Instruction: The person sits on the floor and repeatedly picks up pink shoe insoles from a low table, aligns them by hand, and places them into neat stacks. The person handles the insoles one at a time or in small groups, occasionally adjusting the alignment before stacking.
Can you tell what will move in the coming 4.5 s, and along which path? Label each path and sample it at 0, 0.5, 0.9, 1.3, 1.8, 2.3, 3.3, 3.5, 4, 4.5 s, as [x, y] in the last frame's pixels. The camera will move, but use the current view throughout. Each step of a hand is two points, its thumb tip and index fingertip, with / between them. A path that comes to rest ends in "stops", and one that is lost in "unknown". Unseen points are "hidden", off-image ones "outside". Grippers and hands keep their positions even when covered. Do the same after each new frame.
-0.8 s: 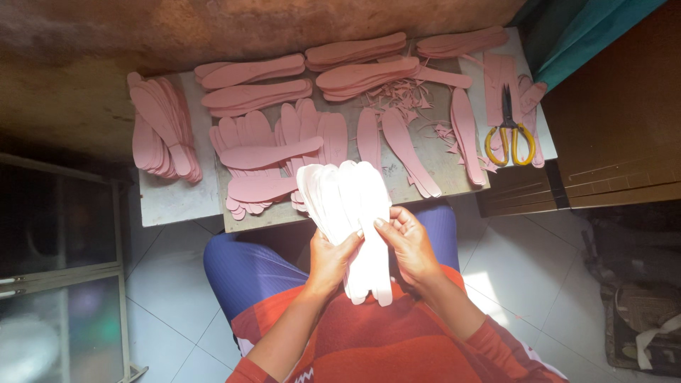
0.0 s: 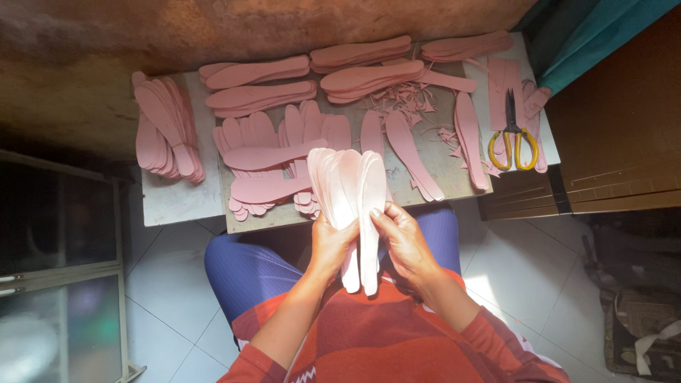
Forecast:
bunch of pink insoles: [339, 213] [333, 220] [329, 229] [341, 222] [349, 219] [340, 221] [336, 219] [335, 219] [310, 218] [322, 220]
small stack of pink insoles: [371, 218] [382, 208] [414, 153] [438, 147] [436, 154] stops
small stack of pink insoles: hidden hidden hidden hidden hidden hidden [378, 224] [372, 230] [370, 231] [384, 163]
thin pile of pink insoles: [411, 155] [411, 155] [405, 150] [438, 150] hidden hidden hidden hidden hidden hidden
left hand: [362, 217]/[355, 203] [349, 217]/[350, 216] [332, 224]/[343, 220] [346, 224]/[351, 212] [357, 222]/[354, 209] [355, 223]/[348, 206] [352, 221]/[351, 210] [357, 224]/[351, 210] [330, 211]/[326, 206] [311, 212]/[340, 214]
right hand: [376, 211]/[368, 205] [391, 197]/[382, 196] [401, 156]/[429, 127] [425, 152]/[454, 133] [369, 202]/[368, 195] [371, 203]/[373, 196] [376, 197]/[367, 193] [366, 206]/[360, 202] [365, 204]/[357, 202] [379, 142]/[380, 131]

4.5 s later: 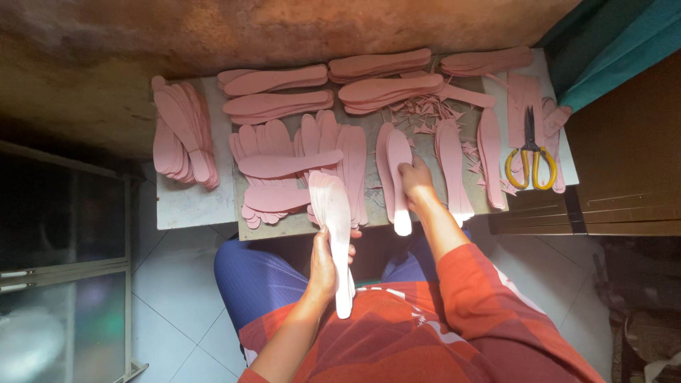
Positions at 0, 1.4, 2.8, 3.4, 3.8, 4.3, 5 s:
bunch of pink insoles: [335, 236] [312, 235] [222, 253] [261, 249] [282, 244] [307, 248] [324, 248]
small stack of pink insoles: [400, 180] [389, 171] stops
small stack of pink insoles: hidden [357, 236] [294, 282] [279, 160] [289, 160] stops
left hand: [325, 228]/[353, 230] [325, 233]/[329, 226] [228, 249]/[240, 235] [252, 245]/[269, 230] [291, 240]/[291, 230] [315, 245]/[314, 234] [323, 246]/[329, 238]
right hand: [397, 159]/[397, 147] [340, 218]/[341, 205] [272, 283]/[275, 267] [272, 170]/[256, 140] [290, 219]/[296, 207] [320, 222]/[328, 208] [334, 221]/[332, 212]

